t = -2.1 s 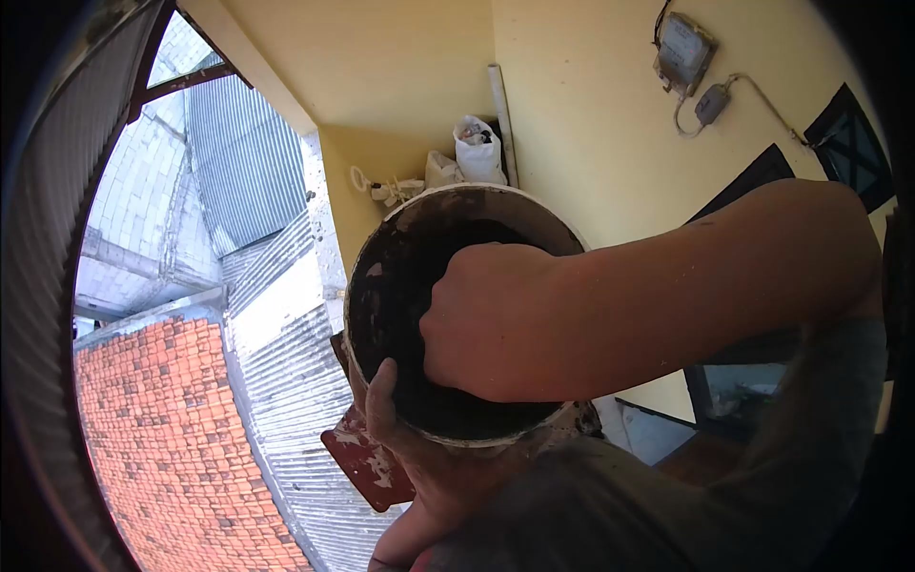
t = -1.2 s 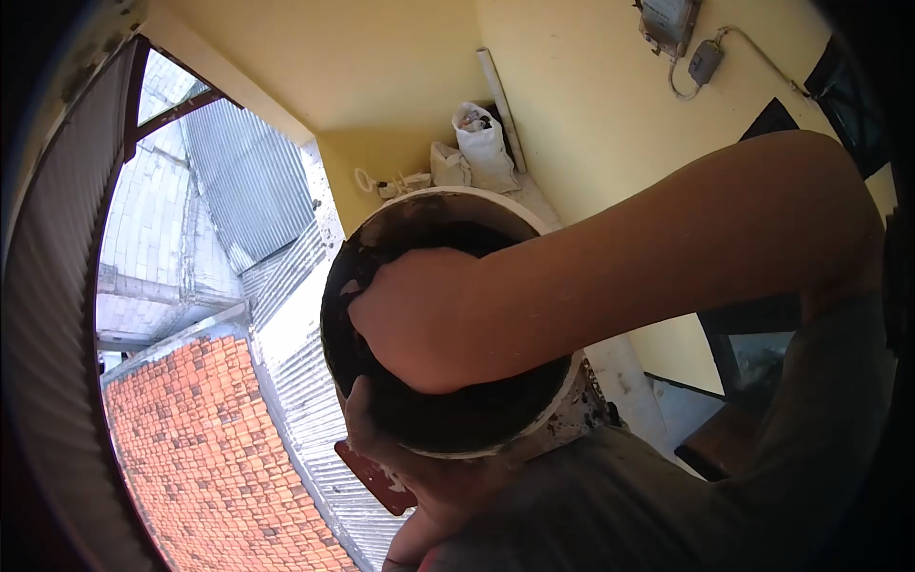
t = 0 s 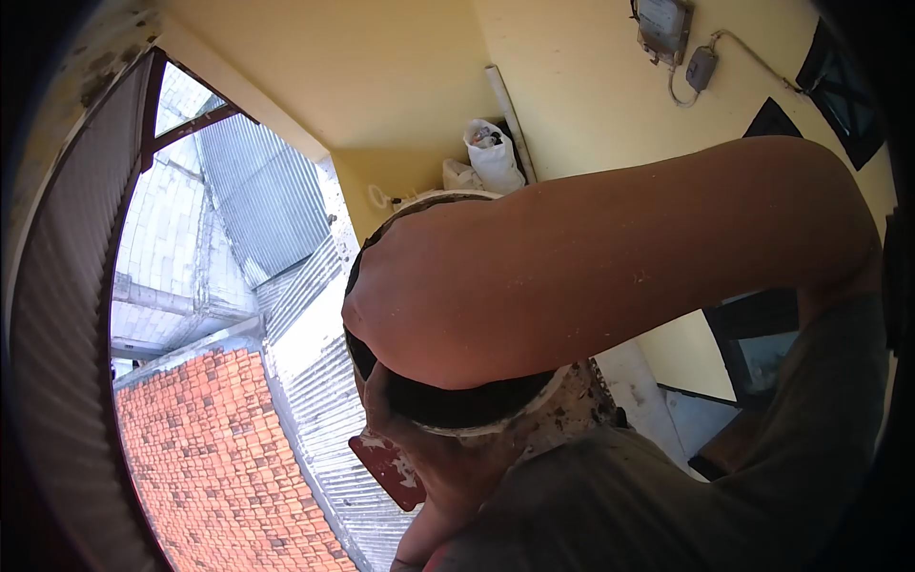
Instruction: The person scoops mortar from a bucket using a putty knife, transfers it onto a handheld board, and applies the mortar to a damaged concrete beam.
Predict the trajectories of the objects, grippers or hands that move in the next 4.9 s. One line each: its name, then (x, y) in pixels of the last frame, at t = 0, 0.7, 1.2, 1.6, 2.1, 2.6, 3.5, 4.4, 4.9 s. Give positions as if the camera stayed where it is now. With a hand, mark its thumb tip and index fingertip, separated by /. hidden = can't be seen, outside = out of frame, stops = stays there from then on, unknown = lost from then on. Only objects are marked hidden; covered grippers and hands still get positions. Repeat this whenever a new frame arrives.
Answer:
orange and white mortar bucket: (465, 315) (462, 317) (443, 319) (450, 319) (451, 316) (456, 313) stops
left hand: (530, 414)/(380, 361) (530, 406)/(376, 376) (538, 410)/(381, 371) (543, 417)/(399, 371) (544, 411)/(403, 367) (534, 410)/(395, 373) (540, 419)/(399, 369) (538, 416)/(397, 374) (537, 411)/(391, 372)
right hand: (463, 338)/(458, 320) (520, 336)/(522, 320) (520, 353)/(520, 346) (471, 309)/(469, 309) (526, 290)/(523, 290) (461, 321)/(464, 304) (451, 363)/(450, 333) (475, 331)/(456, 313) (477, 362)/(458, 356)

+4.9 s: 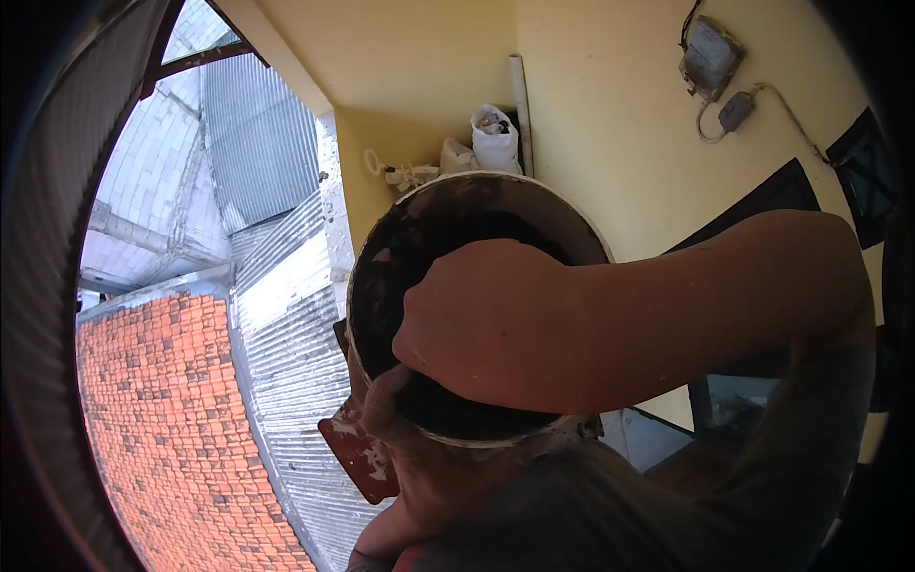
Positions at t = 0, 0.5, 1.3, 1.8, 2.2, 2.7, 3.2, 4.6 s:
metal putty knife with wooden handle: hidden hidden (486, 306) hidden hidden hidden hidden (495, 355)
left hand: (540, 425)/(395, 365) (538, 418)/(415, 369) (556, 447)/(421, 371) (540, 432)/(410, 378) (532, 426)/(408, 360) (550, 445)/(411, 367) (545, 436)/(410, 370) (535, 426)/(332, 367)
right hand: (496, 370)/(474, 358) (533, 309)/(543, 296) (573, 349)/(588, 338) (489, 301)/(488, 288) (537, 344)/(531, 333) (517, 329)/(547, 307) (502, 367)/(531, 351) (670, 336)/(611, 381)

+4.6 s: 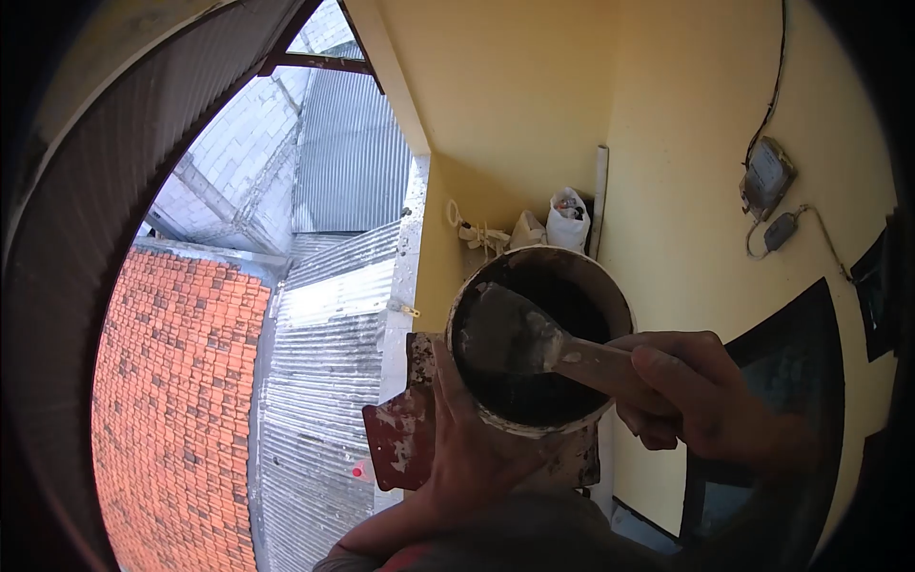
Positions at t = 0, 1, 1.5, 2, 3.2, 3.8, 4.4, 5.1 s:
metal putty knife with wooden handle: (558, 352) (630, 318) (679, 293) (716, 272) (659, 390) (711, 365) (624, 353) (613, 404)
orange and white mortar bucket: (540, 340) (546, 366) (546, 366) (546, 366) (546, 366) (546, 366) (534, 367) (532, 365)
left hand: (555, 436)/(438, 345) (438, 489)/(340, 426) unknown
right hand: (655, 359)/(618, 386) (681, 394)/(645, 362) unknown

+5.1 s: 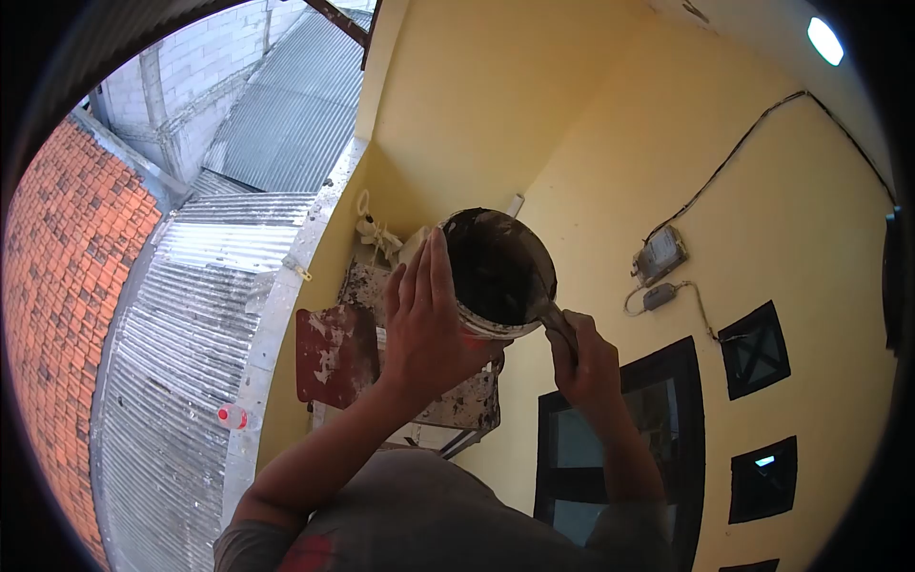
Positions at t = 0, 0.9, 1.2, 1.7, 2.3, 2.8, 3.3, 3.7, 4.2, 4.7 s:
metal putty knife with wooden handle: (550, 316) (584, 338) (608, 348) (590, 258) (535, 306) (553, 301) (630, 282) (602, 243) (597, 245) (512, 273)
left hand: (511, 334)/(434, 230) (505, 335)/(446, 238) stops
right hand: (556, 332)/(567, 316) (607, 376)/(595, 338) (630, 386)/(623, 344) (629, 273)/(621, 262) (563, 323)/(572, 312) (565, 333)/(569, 294) (619, 304)/(642, 290) (593, 268)/(601, 255) (601, 268)/(619, 239) (525, 270)/(521, 263)

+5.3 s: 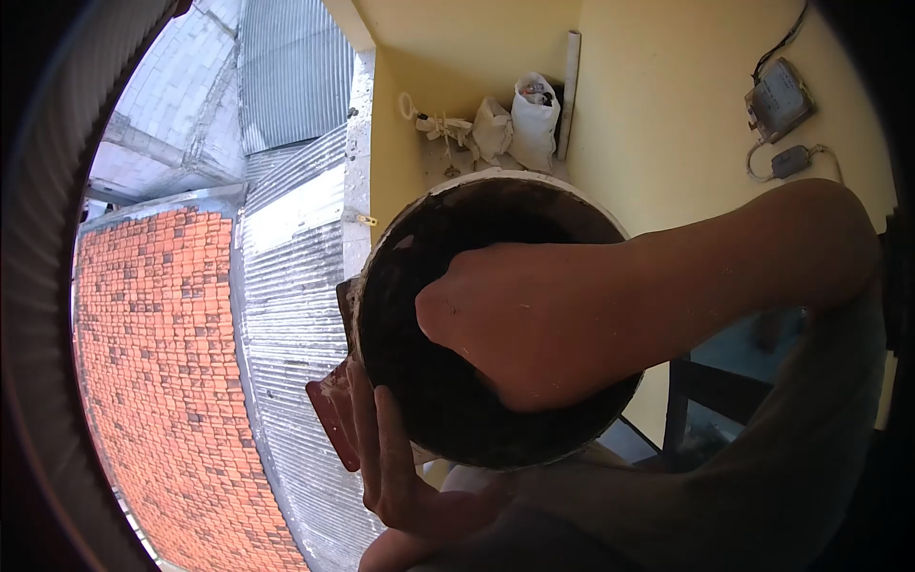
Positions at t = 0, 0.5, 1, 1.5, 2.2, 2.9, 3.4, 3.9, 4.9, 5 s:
metal putty knife with wooden handle: (500, 355) (477, 350) (501, 374) (727, 322) (661, 376) (757, 416) (643, 388) (539, 483) (645, 372) (617, 391)
orange and white mortar bucket: (496, 317) (492, 326) (495, 343) (491, 372) (480, 373) (471, 383) (470, 395) (444, 426) (468, 405) (449, 407)
left hand: (532, 447)/(383, 383) (518, 447)/(370, 384) (521, 453)/(317, 399) (529, 469)/(329, 404) (515, 458)/(349, 400) (510, 463)/(351, 397) (515, 466)/(353, 400) (507, 479)/(346, 420) (524, 471)/(353, 417) (523, 472)/(347, 415)
right hand: (486, 364)/(474, 342) (512, 362)/(498, 327) (604, 409)/(571, 332) (723, 385)/(769, 330) (692, 404)/(677, 401) (751, 447)/(770, 437) (718, 412)/(684, 333) (578, 533)/(590, 472) (674, 458)/(652, 372) (654, 477)/(634, 385)

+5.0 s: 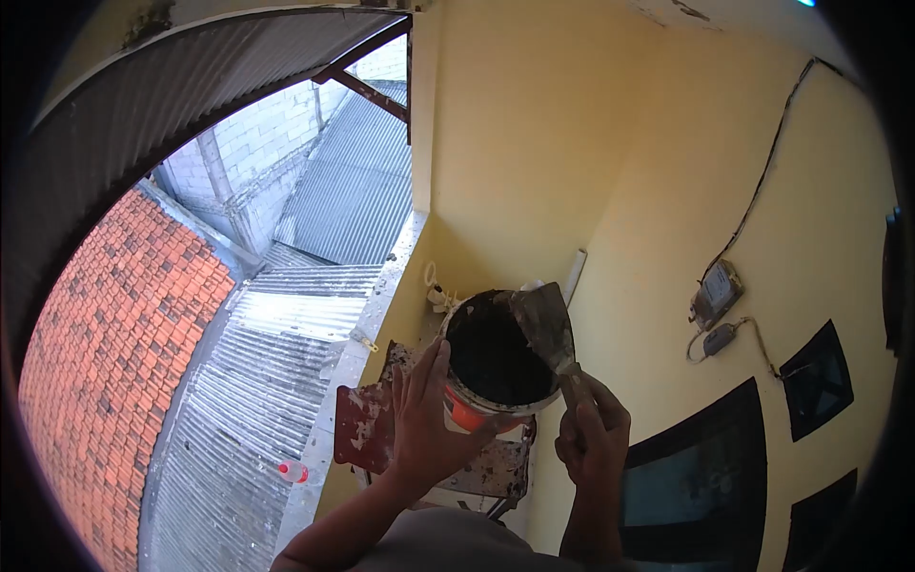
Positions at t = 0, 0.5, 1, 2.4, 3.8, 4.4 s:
metal putty knife with wooden handle: (563, 360) (367, 374) (286, 433) hidden hidden hidden
orange and white mortar bucket: (496, 357) (438, 360) stops
left hand: (511, 425)/(449, 349) (332, 466)/(265, 418) unknown
right hand: (583, 401)/(571, 375) (441, 443)/(426, 419) (333, 453)/(313, 456) unknown

